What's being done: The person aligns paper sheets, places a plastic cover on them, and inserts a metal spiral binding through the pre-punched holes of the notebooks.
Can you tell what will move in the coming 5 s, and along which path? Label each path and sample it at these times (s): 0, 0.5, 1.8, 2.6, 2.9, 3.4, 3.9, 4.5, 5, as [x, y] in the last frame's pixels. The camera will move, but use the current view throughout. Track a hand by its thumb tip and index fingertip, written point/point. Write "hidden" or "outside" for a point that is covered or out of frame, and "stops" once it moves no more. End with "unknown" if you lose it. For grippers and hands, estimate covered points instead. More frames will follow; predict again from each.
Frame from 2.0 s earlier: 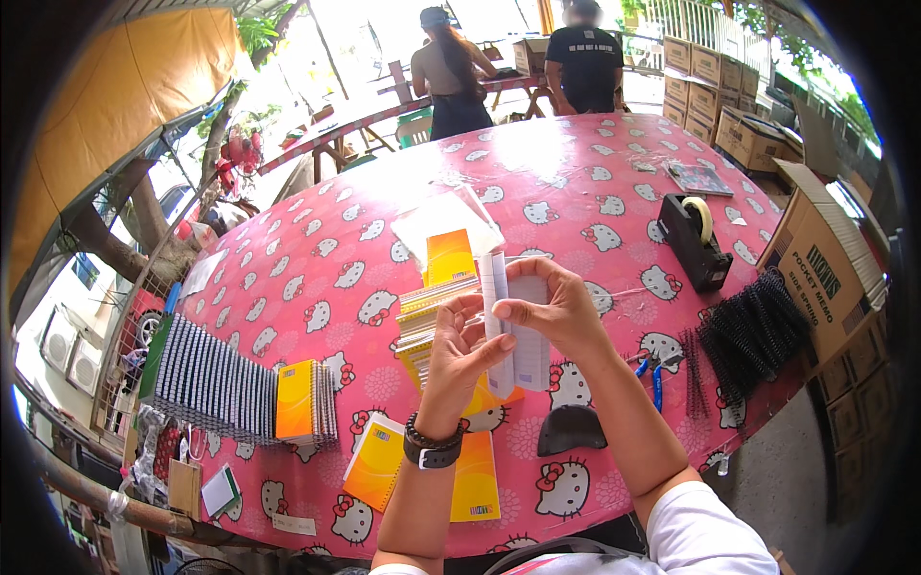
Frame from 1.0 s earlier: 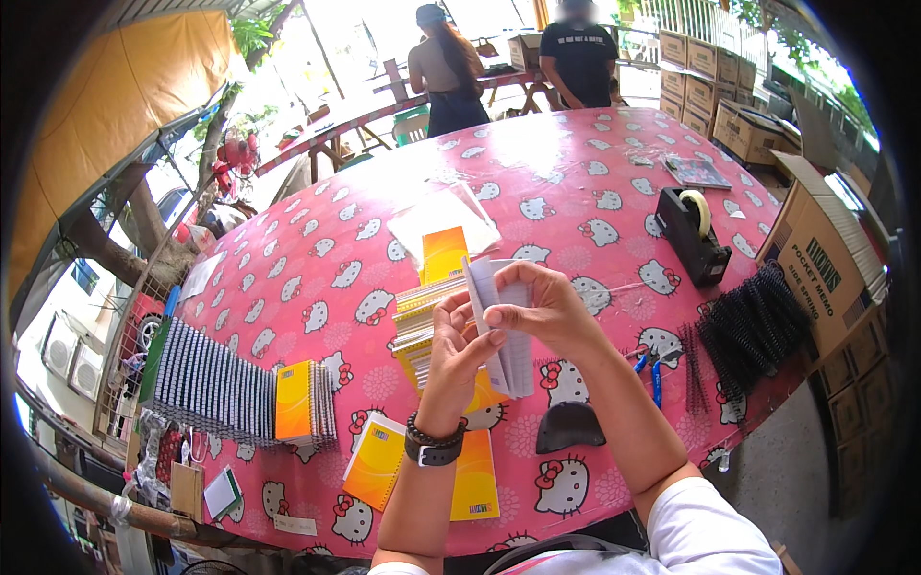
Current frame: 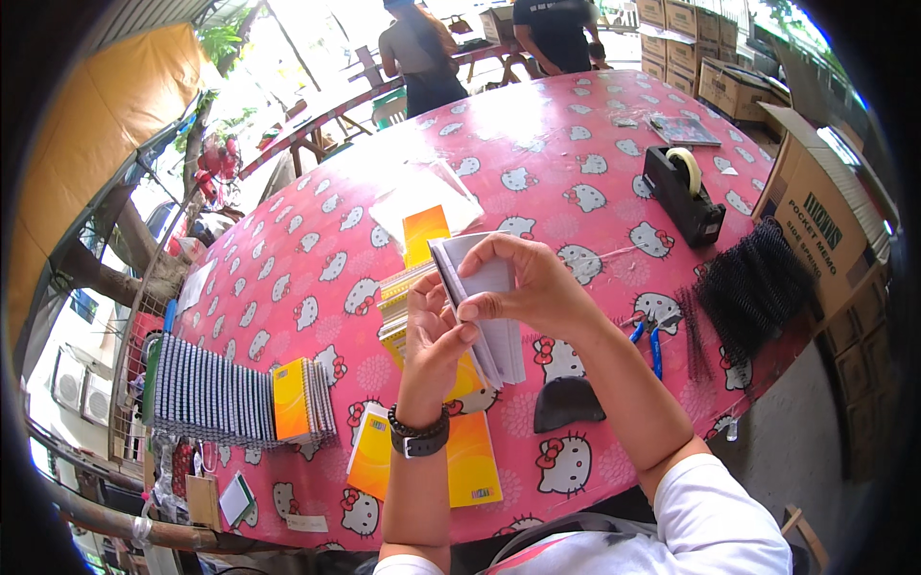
left hand: [471, 325]/[443, 268] [468, 329]/[444, 268] [464, 330]/[447, 267] [437, 324]/[458, 280] [439, 323]/[463, 282] [436, 324]/[463, 286] [435, 327]/[456, 279] [479, 331]/[436, 264] [491, 333]/[450, 265]
right hand: [457, 313]/[468, 273] [458, 314]/[471, 274] [453, 316]/[475, 273] [451, 312]/[482, 271] [450, 312]/[482, 271] [453, 312]/[481, 271] [457, 305]/[476, 261] [479, 291]/[471, 285] [461, 308]/[486, 287]

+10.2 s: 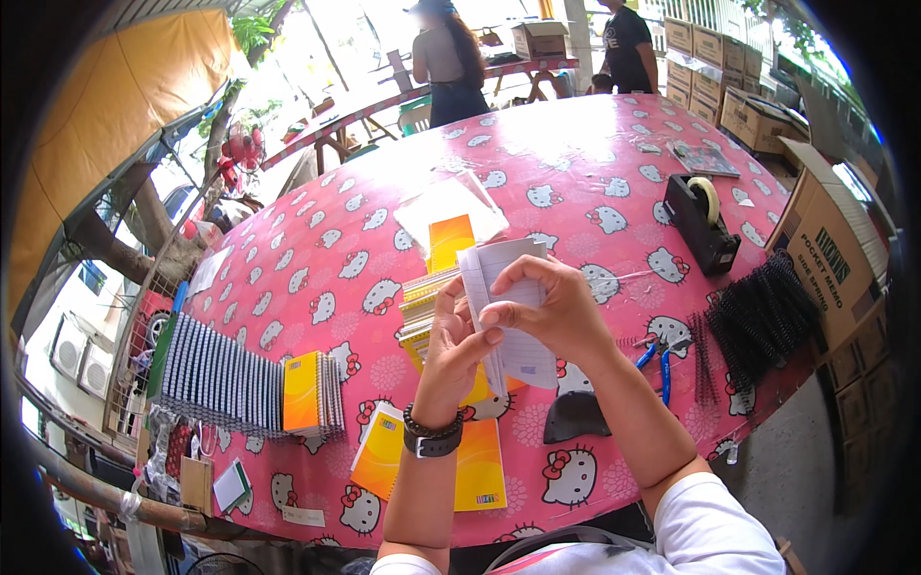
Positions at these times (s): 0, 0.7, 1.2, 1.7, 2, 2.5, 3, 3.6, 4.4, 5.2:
stack of white lined punched sheets: [509, 312] [504, 312] [505, 312] [501, 300] [480, 356] [509, 473] [543, 494] [553, 484] [551, 457] [481, 454]
yellow-orange notebook cover with lined pages: [380, 451] [380, 451] [380, 451] [380, 451] [380, 451] [380, 451] [380, 451] [392, 460] [350, 509] [316, 521]
left hand: [496, 331]/[473, 272] [485, 330]/[469, 273] [490, 332]/[471, 271] [509, 332]/[466, 261] [459, 379]/[456, 352] [473, 508]/[465, 495] [427, 481]/[414, 465] [401, 462]/[361, 436] [336, 500]/[345, 490] [319, 534]/[313, 534]
right hand: [481, 314]/[501, 291] [479, 312]/[503, 288] [479, 314]/[503, 290] [508, 303]/[514, 227] [510, 360]/[504, 299] [529, 468]/[517, 451] [559, 483]/[549, 471] [569, 468]/[561, 454] [563, 441]/[552, 425] [479, 435]/[460, 419]

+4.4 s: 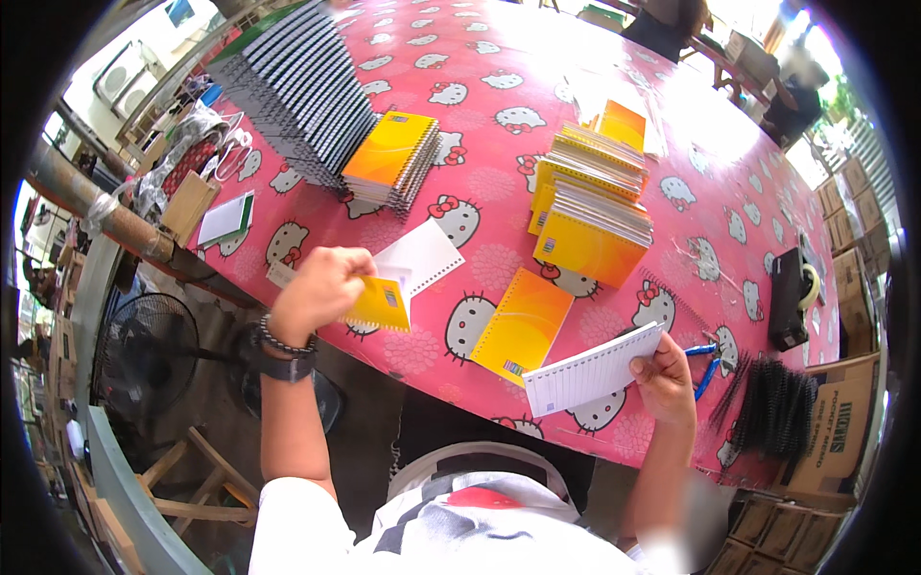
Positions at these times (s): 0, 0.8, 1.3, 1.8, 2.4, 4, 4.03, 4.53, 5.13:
stack of white lined punched sheets: [593, 371] [542, 322] [433, 257] [418, 295] [393, 293] stops
yellow-orange notebook cover with lined pages: [370, 298] [328, 291] [275, 336] [290, 327] [541, 271] [604, 268] [603, 268] [593, 273] [591, 273]
left hand: [353, 280]/[369, 274] [306, 310]/[301, 307] [263, 351]/[259, 348] [279, 345]/[276, 345] [487, 301]/[511, 303] [590, 326]/[580, 287] [589, 327]/[579, 287] [574, 320]/[566, 289] [573, 318]/[564, 290]
right hand: [631, 362]/[630, 341] [580, 300]/[571, 272] [391, 306]/[390, 299] [402, 319]/[389, 267] [570, 280]/[568, 263] [606, 313]/[612, 285] [605, 313]/[610, 285] [601, 311]/[598, 288] [592, 307]/[596, 288]

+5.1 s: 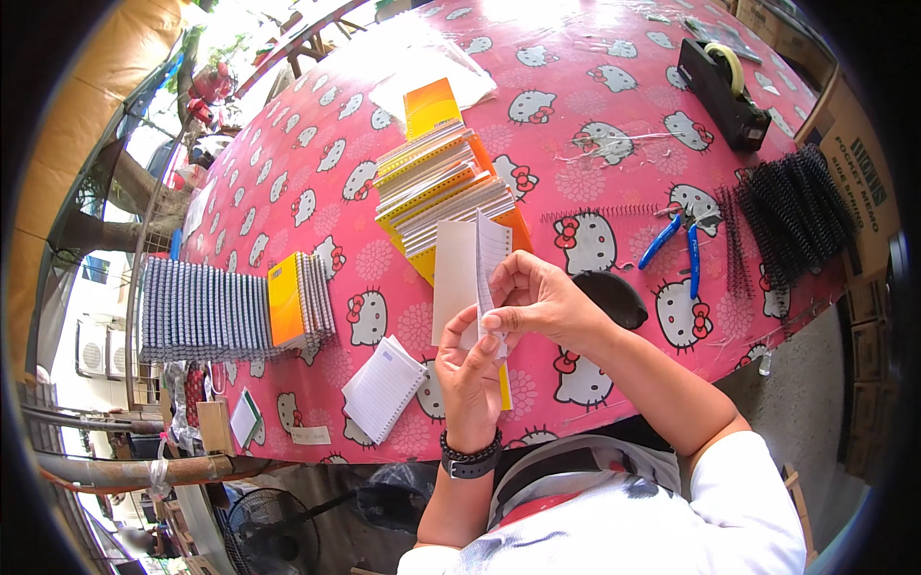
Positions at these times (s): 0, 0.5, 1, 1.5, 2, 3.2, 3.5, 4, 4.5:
left hand: [484, 338]/[473, 309] [484, 338]/[473, 308] [465, 332]/[475, 307] [476, 334]/[473, 310] [476, 334]/[474, 311] [456, 340]/[465, 309] [470, 344]/[459, 317] [487, 350]/[468, 321] [484, 349]/[467, 322]
right hand: [488, 320]/[495, 287] [487, 319]/[495, 288] [485, 318]/[496, 288] [484, 321]/[493, 292] [485, 321]/[494, 294] [498, 315]/[479, 259] [490, 322]/[488, 305] [481, 332]/[507, 311] [480, 332]/[504, 311]

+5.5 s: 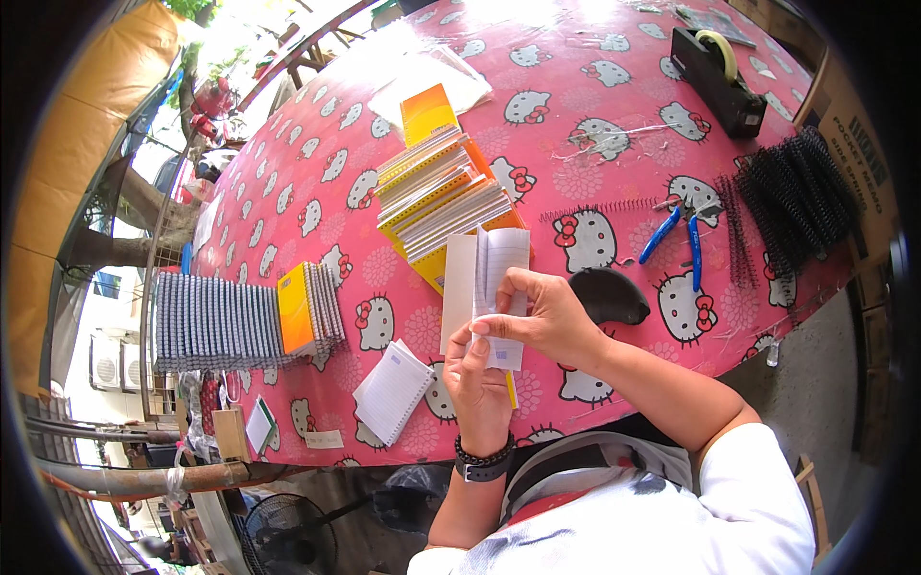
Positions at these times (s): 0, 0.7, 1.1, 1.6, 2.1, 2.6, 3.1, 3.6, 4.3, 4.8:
yellow-orange notebook cover with lined pages: [485, 298] [485, 302] [484, 303] [484, 303] [483, 308] [478, 311] [479, 311] [473, 310] [462, 310] [412, 390]
left hand: [476, 342]/[478, 319] [473, 337]/[479, 323] [471, 339]/[477, 325] [472, 341]/[478, 325] [473, 346]/[476, 329] [459, 350]/[472, 330] [459, 349]/[473, 328] [468, 351]/[466, 337] [509, 358]/[471, 342] [434, 437]/[399, 433]
right hand: [476, 326]/[505, 315] [475, 326]/[502, 316] [473, 325]/[508, 321] [477, 326]/[501, 319] [478, 329]/[503, 324] [473, 333]/[499, 330] [473, 333]/[499, 330] [473, 340]/[498, 330] [479, 329]/[486, 302] [434, 389]/[377, 343]

